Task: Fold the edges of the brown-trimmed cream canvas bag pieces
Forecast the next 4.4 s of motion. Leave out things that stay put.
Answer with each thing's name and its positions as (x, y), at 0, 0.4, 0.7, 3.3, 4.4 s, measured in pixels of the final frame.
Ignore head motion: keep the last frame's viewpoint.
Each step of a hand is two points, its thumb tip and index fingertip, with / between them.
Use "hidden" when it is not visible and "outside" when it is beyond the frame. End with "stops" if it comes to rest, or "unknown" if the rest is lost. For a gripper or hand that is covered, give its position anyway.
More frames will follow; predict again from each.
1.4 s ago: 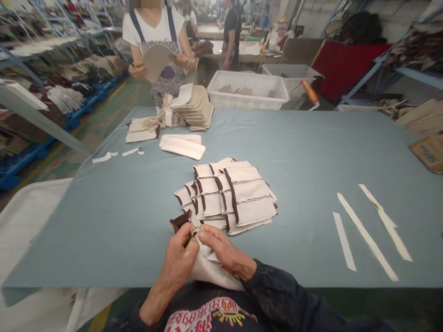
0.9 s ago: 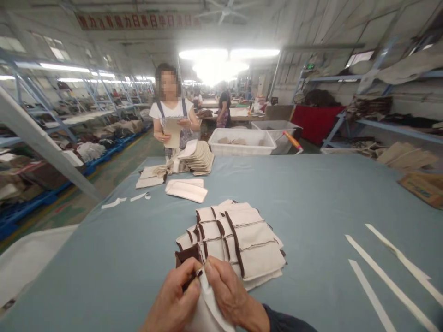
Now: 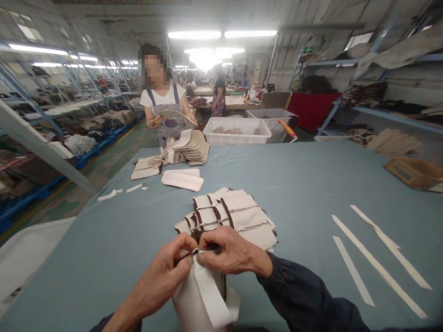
brown-trimmed cream canvas bag piece: (199, 295) (206, 295) (208, 287) (215, 288) (216, 289)
right hand: (202, 257)/(209, 261) (202, 260)/(207, 262) (203, 261)/(206, 265) (213, 283)/(222, 269) (222, 256)/(218, 256)

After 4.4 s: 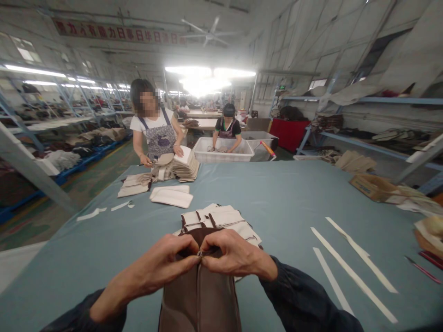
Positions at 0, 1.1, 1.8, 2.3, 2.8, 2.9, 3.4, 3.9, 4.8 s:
brown-trimmed cream canvas bag piece: (199, 290) (191, 308) (192, 314) (195, 316) (189, 314) (187, 315) (188, 312) (188, 315) (186, 305)
left hand: (200, 258)/(196, 264) (190, 268)/(186, 273) (182, 269)/(186, 276) (179, 266)/(181, 275) (184, 267)/(176, 275) (182, 267)/(173, 276) (176, 263)/(177, 269) (185, 261)/(176, 274) (183, 258)/(175, 271)
right hand: (206, 262)/(202, 261) (196, 267)/(195, 268) (195, 269)/(195, 270) (193, 269)/(194, 270) (185, 269)/(188, 270) (183, 270)/(187, 270) (184, 268)/(188, 267) (183, 271)/(185, 269) (186, 257)/(189, 266)

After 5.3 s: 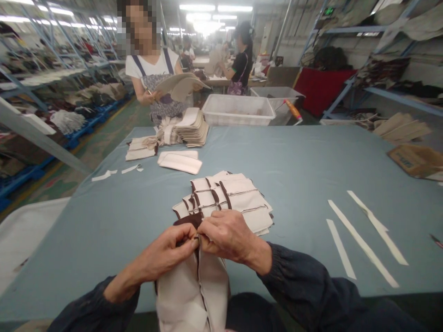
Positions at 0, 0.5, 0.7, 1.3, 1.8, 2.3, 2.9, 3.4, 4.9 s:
brown-trimmed cream canvas bag piece: (193, 282) (192, 287) (199, 288) (201, 285) (203, 293) (198, 301) (199, 316) (204, 311) (197, 281)
left hand: (199, 239)/(190, 248) (195, 247)/(186, 253) (193, 242)/(187, 249) (193, 237)/(188, 248) (188, 247)/(189, 258) (184, 263)/(198, 260) (189, 263)/(184, 280) (196, 260)/(185, 279) (167, 240)/(159, 256)
right hand: (203, 229)/(205, 238) (205, 239)/(203, 243) (205, 237)/(204, 241) (202, 244)/(203, 244) (198, 251)/(198, 253) (196, 255)/(197, 257) (204, 266)/(197, 267) (197, 268)/(206, 269) (217, 238)/(223, 244)

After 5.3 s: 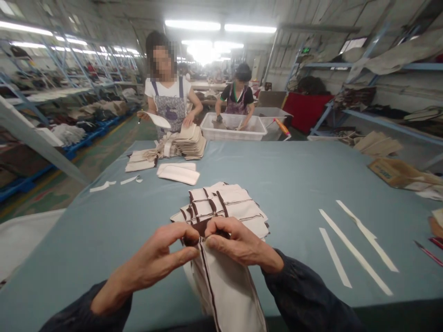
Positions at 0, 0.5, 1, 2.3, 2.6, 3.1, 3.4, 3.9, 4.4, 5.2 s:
brown-trimmed cream canvas bag piece: (220, 281) (220, 300) (220, 300) (214, 289) (216, 283) (229, 301) (227, 302) (225, 302) stops
left hand: (197, 249)/(193, 252) (206, 259)/(200, 267) (205, 260)/(202, 268) (205, 254)/(197, 265) (207, 253)/(200, 266) (202, 256)/(200, 265) (195, 256)/(199, 263) (198, 253)/(197, 264) (203, 253)/(192, 265) (191, 257)/(189, 263)
right hand: (203, 241)/(212, 245) (206, 262)/(213, 255) (210, 257)/(215, 258) (210, 249)/(208, 252) (215, 247)/(212, 252) (208, 259)/(206, 259) (207, 258)/(205, 260) (207, 259)/(208, 262) (203, 260)/(203, 261) (206, 257)/(201, 259)

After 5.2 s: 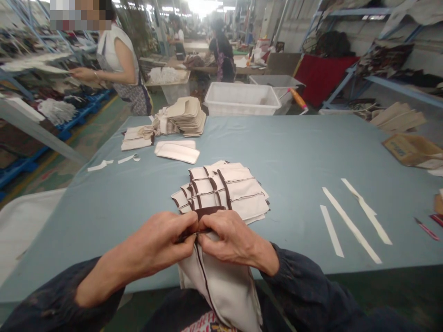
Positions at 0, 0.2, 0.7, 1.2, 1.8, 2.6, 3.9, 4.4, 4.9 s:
brown-trimmed cream canvas bag piece: (220, 279) (225, 273) (223, 263) (223, 279) (221, 294) (233, 313) (219, 254) (220, 273) (221, 278)
left hand: (187, 237)/(185, 244) (190, 231)/(189, 244) (189, 244)/(194, 253) (189, 243)/(200, 252) (193, 253)/(185, 267) (210, 283)/(186, 308) (181, 233)/(181, 246) (206, 248)/(196, 252) (200, 240)/(198, 254)
right hand: (203, 237)/(198, 238) (205, 236)/(203, 238) (209, 243)/(208, 246) (210, 250)/(210, 251) (208, 255)/(203, 259) (203, 288)/(224, 285) (227, 237)/(232, 236) (204, 250)/(210, 245) (204, 249)/(211, 244)

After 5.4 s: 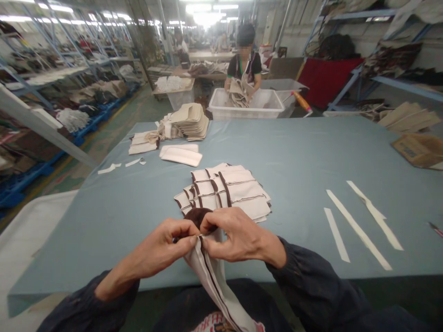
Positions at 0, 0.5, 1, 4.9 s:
brown-trimmed cream canvas bag piece: (212, 272) (209, 270) (213, 266) (239, 226)
short white fabric strip: (336, 234) (336, 234) (336, 234) (273, 213)
left hand: (199, 239)/(193, 252) (201, 243)/(195, 257) (199, 241)/(198, 255) (230, 215)/(225, 226)
right hand: (206, 243)/(204, 240) (202, 245)/(210, 243) (207, 245)/(215, 241) (270, 200)/(265, 207)

